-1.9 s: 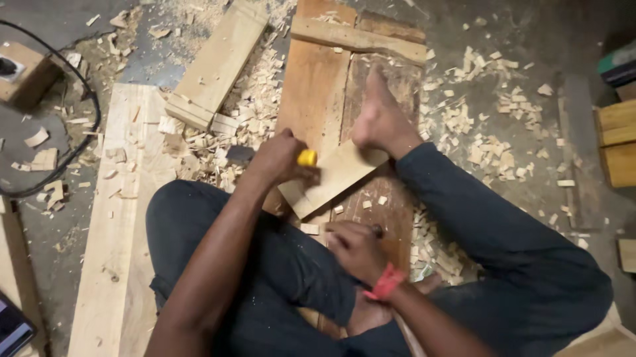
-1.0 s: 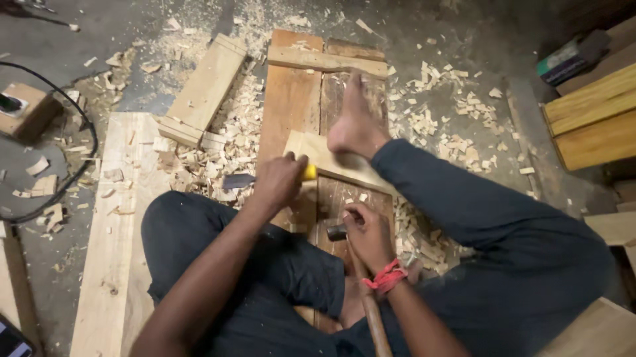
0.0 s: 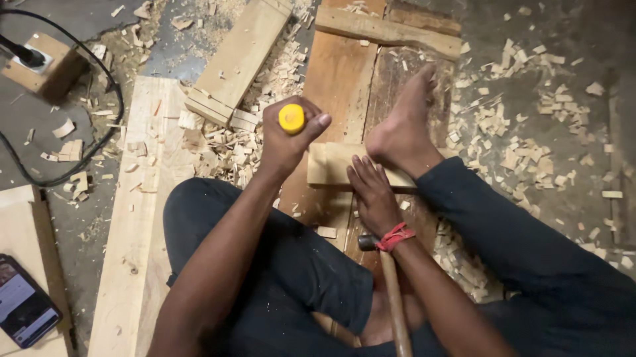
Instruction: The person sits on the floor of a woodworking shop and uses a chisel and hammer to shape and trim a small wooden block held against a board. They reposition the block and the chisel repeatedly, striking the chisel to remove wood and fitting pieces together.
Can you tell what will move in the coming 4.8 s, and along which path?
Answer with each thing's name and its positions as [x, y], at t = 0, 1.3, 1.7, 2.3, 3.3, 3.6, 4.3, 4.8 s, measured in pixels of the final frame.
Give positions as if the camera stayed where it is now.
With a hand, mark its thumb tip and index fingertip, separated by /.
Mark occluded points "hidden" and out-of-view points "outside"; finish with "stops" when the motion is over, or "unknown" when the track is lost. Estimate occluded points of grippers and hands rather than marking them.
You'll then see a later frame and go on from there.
yellow-handled chisel: [291, 120] [308, 105] [316, 104] [317, 108] [321, 106] [314, 93] [325, 111] [323, 115]
wooden-handled ball-peen hammer: [394, 296] [387, 282] [389, 281] [389, 286] [368, 98] [431, 107] [434, 102] [386, 112]
short pale wooden block with tenons: [362, 167] [374, 162] stops
left hand: [327, 116]/[314, 125] [338, 105]/[327, 113] [345, 106]/[333, 113] [345, 109]/[334, 115] [346, 108]/[337, 98] [341, 97]/[335, 103] [351, 118]/[340, 122] [350, 117]/[340, 122]
right hand: [360, 192]/[347, 166] [387, 234]/[387, 222] [388, 231]/[387, 220] [384, 243]/[388, 231] [369, 114]/[379, 101] [417, 120]/[432, 100] [417, 121]/[433, 103] [383, 136]/[394, 112]

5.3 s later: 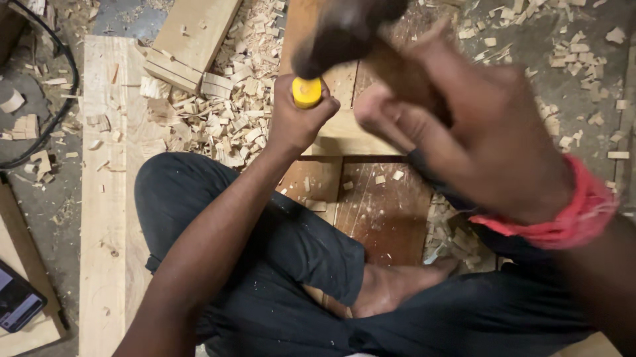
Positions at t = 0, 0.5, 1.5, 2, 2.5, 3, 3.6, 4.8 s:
yellow-handled chisel: [307, 92] [305, 94] [311, 107] [312, 118] [313, 118] [307, 122] [311, 137] [278, 110]
wooden-handled ball-peen hammer: [417, 87] [374, 85] [392, 110] [395, 131] [493, 158] [540, 145] [368, 159] [431, 146]
left hand: [336, 100]/[325, 102] [334, 98]/[322, 102] [336, 113]/[327, 113] [336, 120]/[329, 117] [337, 127]/[326, 130] [332, 130]/[322, 133] [335, 133]/[324, 135] [313, 116]/[304, 120]
right hand: [394, 113]/[415, 84] [365, 111]/[380, 85] [381, 133]/[395, 117] [387, 152]/[384, 122] [421, 114]/[429, 89] [456, 113]/[466, 90] [364, 139]/[363, 132] [407, 160]/[422, 127]

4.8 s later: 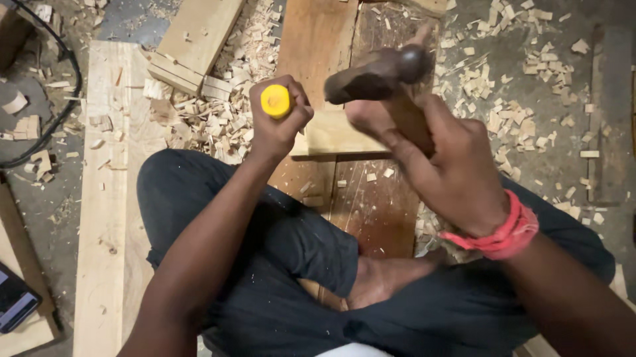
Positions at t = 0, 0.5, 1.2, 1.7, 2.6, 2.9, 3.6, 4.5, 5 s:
yellow-handled chisel: [276, 102] [290, 104] [288, 103] [295, 105] [306, 110] [281, 101] [291, 95] [300, 88] [302, 97]
wooden-handled ball-peen hammer: [412, 124] [413, 128] [408, 133] [440, 91] [455, 76] [379, 110] [412, 119] [342, 68] [330, 71]
left hand: [308, 108]/[299, 111] [317, 109]/[310, 113] [315, 109]/[309, 113] [321, 111]/[312, 114] [330, 118]/[319, 120] [308, 105]/[299, 103] [319, 103]/[309, 107] [326, 95]/[317, 93] [327, 99]/[319, 96]
right hand: [392, 138]/[404, 108] [390, 144]/[415, 141] [390, 149]/[406, 136] [349, 80]/[374, 67] [358, 112]/[370, 99] [373, 127]/[387, 117] [393, 140]/[412, 129] [334, 92]/[339, 77] [326, 87]/[345, 64]

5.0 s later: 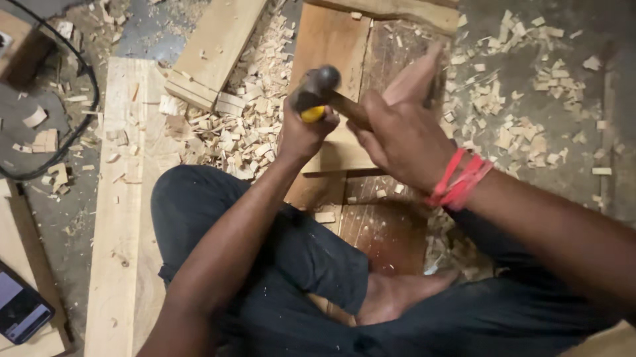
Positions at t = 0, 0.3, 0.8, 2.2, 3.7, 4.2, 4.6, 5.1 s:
yellow-handled chisel: [312, 113] [317, 106] [245, 98] [315, 192] [370, 288] [356, 167] [364, 140] [375, 146]
wooden-handled ball-peen hammer: [362, 116] [454, 74] [413, 229] [392, 291] stops
short pale wooden block with tenons: [360, 154] [360, 154] [360, 154] [373, 153] [368, 153] [314, 199] [311, 190] [415, 193]
left hand: [336, 115]/[329, 112] [340, 116]/[331, 115] [280, 94]/[271, 98] [394, 207]/[379, 169] [323, 171]/[328, 120] [261, 273]/[221, 210] [255, 295]/[275, 241] [341, 236]/[343, 236]
right hand: [342, 112]/[361, 91] [361, 119]/[372, 103] [393, 218]/[391, 212] [323, 220]/[317, 205] [364, 309]/[377, 274] [350, 174]/[363, 156] [359, 147]/[368, 135] [426, 201]/[398, 194]

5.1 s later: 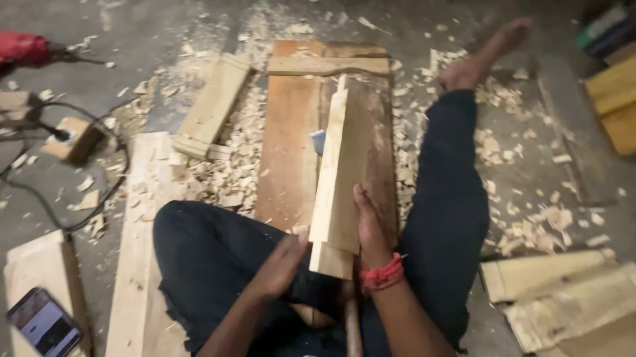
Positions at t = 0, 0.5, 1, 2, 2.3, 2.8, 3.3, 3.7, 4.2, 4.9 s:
yellow-handled chisel: [320, 146] [320, 146] [320, 146] [320, 146] [320, 146] [320, 146] [328, 157] [355, 174] [379, 191] [406, 170]
wooden-handled ball-peen hammer: [351, 312] [351, 312] [351, 312] [425, 264] [354, 241] [361, 258] stops
short pale wooden block with tenons: [341, 178] [489, 195] [548, 273] stops
short pale wooden block with saw cuts: [213, 106] [213, 106] [213, 106] [213, 106] [213, 106] [213, 106] [213, 106] [166, 45] [265, 85] [345, 137]
left hand: [307, 235]/[316, 240] [265, 185]/[254, 181] [319, 225]/[323, 197] [340, 227]/[331, 214] [277, 133]/[255, 128] [440, 125]/[437, 104] [331, 97]/[316, 79] [177, 32]/[187, 45] [251, 98]/[271, 104] [370, 160]/[338, 127]
right hand: [359, 188]/[342, 188] [498, 235]/[495, 224] [466, 255]/[475, 240] [423, 245]/[438, 224] [442, 107]/[466, 88] [467, 26]/[490, 12] [467, 29]/[482, 22] [354, 185]/[356, 180] [380, 195]/[375, 200] [409, 176]/[399, 177]

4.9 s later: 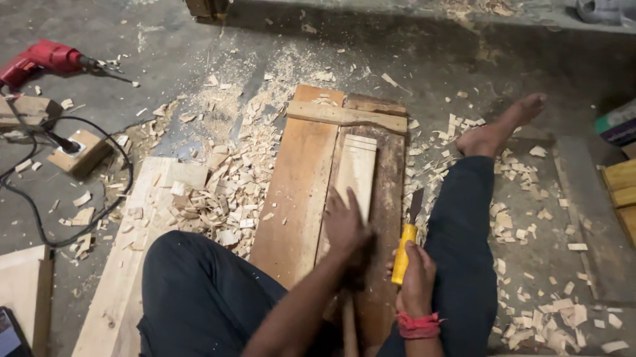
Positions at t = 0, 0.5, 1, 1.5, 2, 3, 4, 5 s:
yellow-handled chisel: [408, 236] [401, 235] [389, 232] [378, 240] [312, 286] [262, 206] [279, 224] [272, 216]
wooden-handled ball-peen hammer: [350, 329] [350, 329] [350, 329] [350, 329] outside [355, 351] [354, 285] [354, 285]
short pale wooden block with saw cuts: [351, 193] [272, 182] [297, 172] [309, 168] [309, 168] [309, 168] [306, 168] [299, 163]
left hand: [374, 221]/[346, 181] [281, 209]/[268, 176] [295, 169]/[295, 168] [290, 173]/[299, 182] [316, 316]/[319, 286] [280, 226]/[270, 212] [290, 243]/[294, 201] [288, 231]/[289, 199]
right hand: [411, 244]/[401, 243] [407, 242]/[397, 239] [392, 239]/[384, 242] [381, 249]/[374, 253] [349, 286]/[329, 288] [329, 301]/[342, 280] [324, 219]/[305, 213] [296, 231]/[306, 220]

